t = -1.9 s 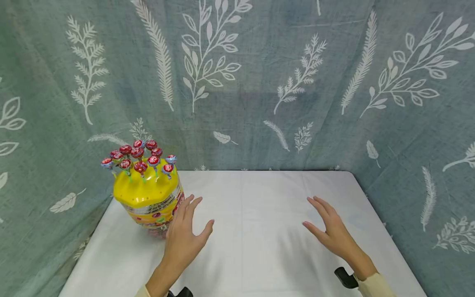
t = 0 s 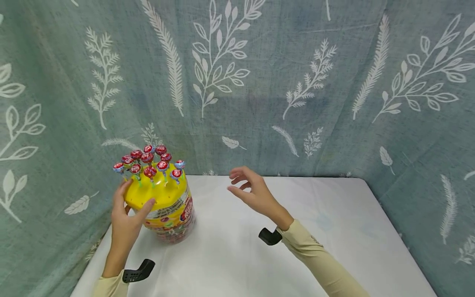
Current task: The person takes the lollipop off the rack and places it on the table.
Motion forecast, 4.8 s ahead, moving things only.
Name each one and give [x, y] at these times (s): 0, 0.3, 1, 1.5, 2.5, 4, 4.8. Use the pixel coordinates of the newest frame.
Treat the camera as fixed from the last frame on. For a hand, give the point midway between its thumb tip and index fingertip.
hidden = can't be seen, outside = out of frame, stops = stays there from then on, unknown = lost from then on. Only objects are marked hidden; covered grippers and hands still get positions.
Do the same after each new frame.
blue lollipop with green stick: [180, 165] [180, 165] [180, 165] [179, 165] [179, 165] [208, 166] [219, 177]
right hand: [220, 181] [205, 174] [174, 168] [173, 166] [175, 166] [199, 167] [211, 178]

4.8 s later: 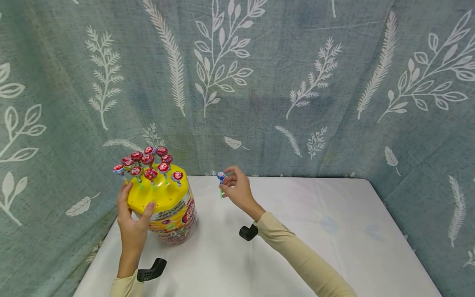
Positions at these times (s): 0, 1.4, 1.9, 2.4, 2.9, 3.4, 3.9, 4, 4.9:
blue lollipop with green stick: [221, 179] [229, 198] [232, 200] [228, 207] stops
right hand: [213, 179] [223, 199] [226, 201] [227, 199] [227, 190] [219, 182] [210, 179] [208, 178] [183, 180]

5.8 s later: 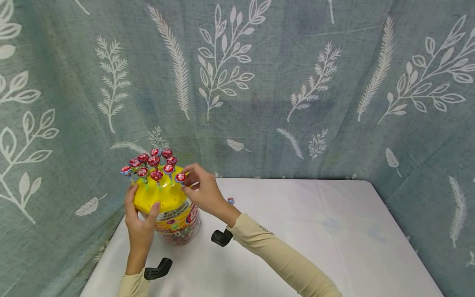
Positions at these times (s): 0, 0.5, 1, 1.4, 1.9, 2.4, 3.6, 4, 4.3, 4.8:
blue lollipop with yellow stick: [181, 179] [181, 176] [188, 175] [198, 176] [213, 175] [229, 176] [249, 184] [247, 186] [246, 188] [243, 192]
right hand: [173, 180] [173, 177] [181, 177] [190, 177] [204, 178] [221, 180] [240, 184] [239, 187] [238, 188] [235, 192]

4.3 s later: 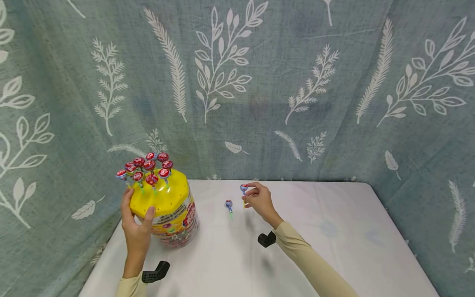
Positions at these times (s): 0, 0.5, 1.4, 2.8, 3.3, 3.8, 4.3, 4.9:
blue lollipop with yellow stick: [243, 191] [241, 195] [245, 205] stops
right hand: [235, 191] [233, 194] [238, 205] [210, 177] [193, 175] [175, 176] [158, 179] [160, 177]

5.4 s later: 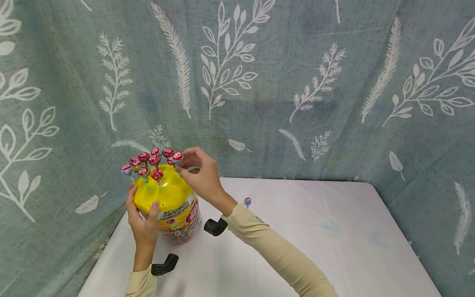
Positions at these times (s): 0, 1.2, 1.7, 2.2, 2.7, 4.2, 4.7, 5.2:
blue lollipop with green stick: [177, 158] [229, 168] [247, 175] [255, 183] [258, 191] [262, 201] [259, 206] [259, 206]
right hand: [171, 163] [220, 171] [237, 178] [246, 187] [251, 194] [255, 201] [248, 192] [238, 184]

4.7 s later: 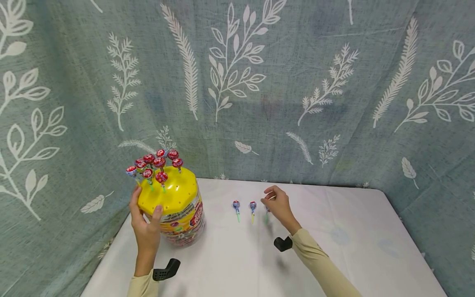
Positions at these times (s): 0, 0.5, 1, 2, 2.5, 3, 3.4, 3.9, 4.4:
red lollipop: [177, 163] [177, 163] [177, 163] [177, 163] [177, 163] [177, 164] [177, 165] [178, 160] [189, 156]
right hand: [254, 196] [243, 187] [230, 179] [199, 166] [181, 165] [169, 166] [169, 165] [170, 162] [182, 159]

